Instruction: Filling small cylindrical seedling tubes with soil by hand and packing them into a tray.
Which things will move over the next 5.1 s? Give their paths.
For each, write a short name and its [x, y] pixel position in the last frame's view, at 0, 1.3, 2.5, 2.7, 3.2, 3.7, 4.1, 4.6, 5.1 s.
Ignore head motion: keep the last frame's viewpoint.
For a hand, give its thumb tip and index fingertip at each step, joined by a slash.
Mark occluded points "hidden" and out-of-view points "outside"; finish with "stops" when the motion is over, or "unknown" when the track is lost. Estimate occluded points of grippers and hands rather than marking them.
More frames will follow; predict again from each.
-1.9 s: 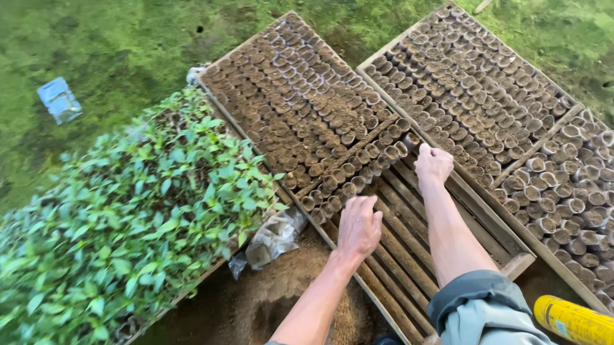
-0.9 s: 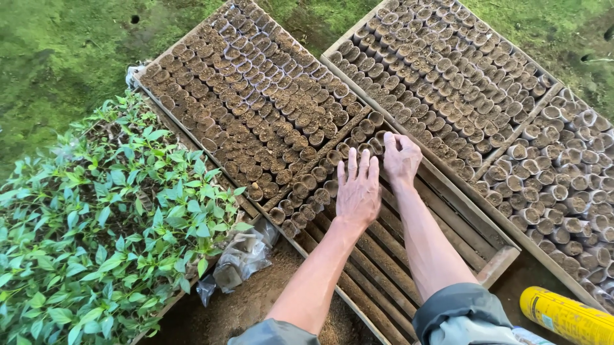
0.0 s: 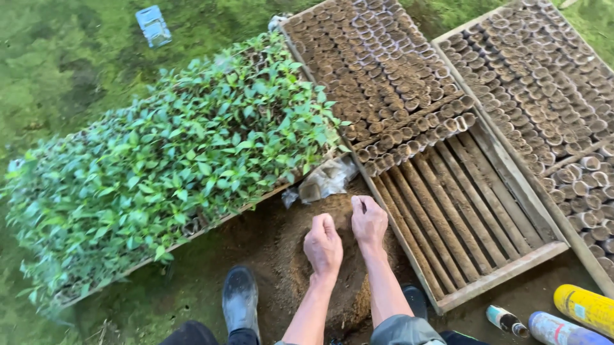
clear plastic seedling tube: hidden [311, 236] [321, 263] [321, 261] [321, 262] [322, 262] [318, 266] [299, 260] [302, 263]
left hand: [326, 222]/[330, 222] [304, 251]/[295, 225] [313, 252]/[318, 255] [312, 249]/[318, 253] [302, 255]/[305, 261] [323, 274]/[319, 254] [317, 271]/[319, 273] [296, 266]/[297, 266] [303, 265]/[306, 267]
right hand: [356, 198]/[355, 200] [314, 243]/[317, 248] [314, 273]/[323, 280] [317, 274]/[328, 275] [328, 268]/[328, 266] [325, 269]/[326, 268] [321, 275]/[320, 274] [312, 311]/[316, 294] [309, 275]/[307, 267]

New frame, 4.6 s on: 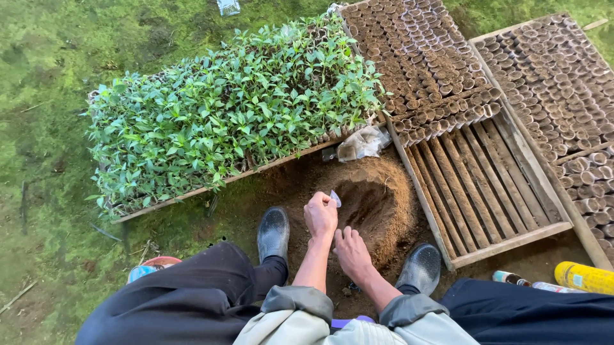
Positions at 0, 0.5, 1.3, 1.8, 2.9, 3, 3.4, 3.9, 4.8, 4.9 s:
clear plastic seedling tube: [335, 199] [339, 200] [344, 202] [349, 206] [346, 207] [345, 206] [347, 205] [347, 202] stops
left hand: [332, 204]/[332, 205] [338, 205]/[339, 207] [345, 207]/[347, 211] [343, 207]/[347, 210] [344, 199]/[345, 199] [341, 198]/[344, 197] [343, 197]/[345, 193] [341, 193]/[343, 190] [332, 194]/[339, 189] [331, 194]/[339, 189]
right hand: [336, 252]/[342, 236] [347, 207]/[345, 201] [353, 208]/[347, 202] [358, 213]/[354, 205] [354, 214]/[349, 215] [360, 213]/[352, 212] [354, 214]/[351, 208] [355, 215]/[347, 199] [363, 207]/[368, 199] [362, 218]/[369, 203]

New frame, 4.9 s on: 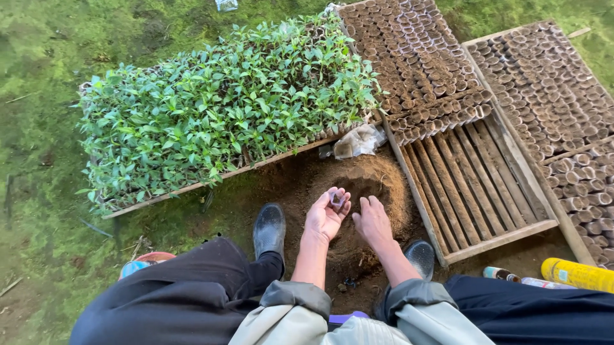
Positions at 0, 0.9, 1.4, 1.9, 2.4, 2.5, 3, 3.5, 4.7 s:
left hand: [326, 192]/[334, 187] [325, 192]/[333, 188] [325, 191]/[333, 187] [327, 191]/[335, 188] [327, 192]/[335, 188] [328, 192]/[336, 188] [328, 193]/[336, 189] [339, 198]/[349, 198] [339, 194]/[347, 194]
right hand: [355, 217]/[363, 201] [364, 200]/[362, 201] [354, 190]/[350, 188] [349, 191]/[344, 187] [349, 191]/[343, 187] [350, 192]/[343, 188] [350, 199]/[342, 192] [348, 206]/[349, 206] [347, 208]/[345, 205]

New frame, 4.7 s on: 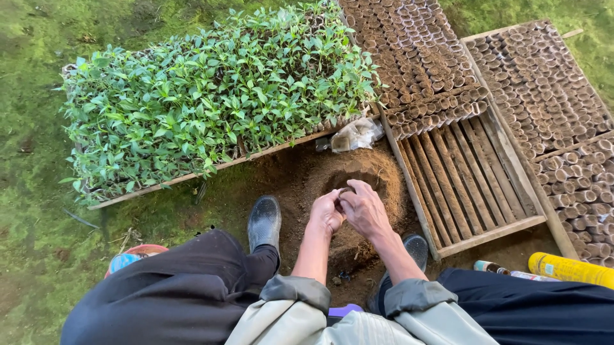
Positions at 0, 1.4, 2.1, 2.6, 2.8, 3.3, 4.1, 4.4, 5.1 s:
clear plastic seedling tube: [341, 200] [338, 187] [340, 186] [338, 188] [337, 189] [337, 188] [338, 189] [336, 191] [333, 190]
left hand: [334, 188]/[342, 189] [325, 181]/[332, 174] [329, 181]/[334, 173] [329, 181]/[334, 174] [329, 181]/[333, 175] [330, 181]/[334, 175] [330, 181]/[334, 176] [324, 181]/[333, 177] [318, 180]/[332, 175]
right hand: [342, 202]/[341, 199] [351, 177]/[350, 175] [350, 180]/[343, 175] [344, 193]/[336, 189] [344, 190]/[333, 182] [341, 194]/[336, 189] [338, 198]/[342, 194] [351, 180]/[352, 176] [340, 230]/[339, 232]

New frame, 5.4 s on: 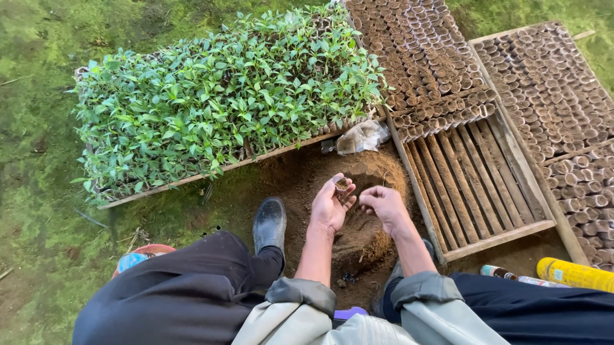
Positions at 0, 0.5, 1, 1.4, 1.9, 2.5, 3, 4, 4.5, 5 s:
clear plastic seedling tube: [342, 186] [343, 185] [346, 185] [345, 186] [347, 187] [338, 186] [339, 187] [342, 185] [379, 178] [494, 132]
left hand: [329, 181]/[339, 173] [330, 178]/[339, 172] [331, 178]/[340, 173] [333, 177]/[343, 172] [335, 177]/[347, 172] [323, 179]/[340, 174] [323, 180]/[339, 175] [328, 178]/[343, 172] [372, 160]/[385, 168] [486, 146]/[469, 138]
right hand: [359, 197]/[361, 195] [353, 175]/[349, 171] [351, 178]/[344, 172] [347, 179]/[350, 173] [342, 182]/[349, 178] [341, 238]/[348, 230] [355, 193]/[356, 186] [344, 183]/[351, 186] [388, 170]/[388, 167] [502, 130]/[503, 128]

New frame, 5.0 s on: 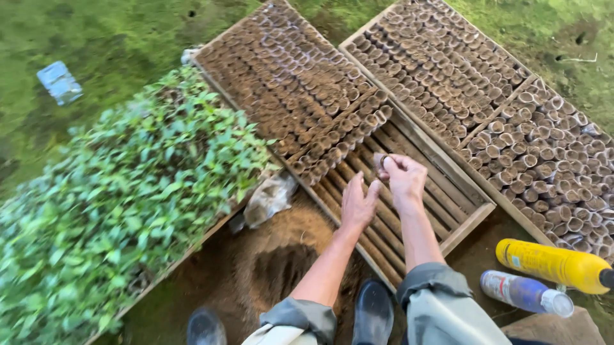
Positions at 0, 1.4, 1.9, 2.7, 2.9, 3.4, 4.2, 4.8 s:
clear plastic seedling tube: [381, 164] [386, 120] [381, 128] hidden hidden hidden hidden hidden
stack of flat brownish plastic sleeves: [255, 214] [255, 214] [255, 214] [255, 214] [255, 214] [260, 199] [272, 243] [265, 260]
left hand: [378, 185]/[363, 175] [377, 153]/[376, 136] [369, 157]/[368, 141] [250, 237]/[255, 241] [250, 247]/[251, 249] [248, 259]/[247, 255] [261, 260]/[261, 255] [256, 261]/[259, 264]
right hand: [387, 161]/[388, 157] [382, 114]/[382, 115] [373, 124]/[372, 121] [266, 240]/[269, 242] [264, 234]/[268, 237] [262, 203]/[268, 204] [276, 245]/[279, 256] [276, 259]/[274, 263]

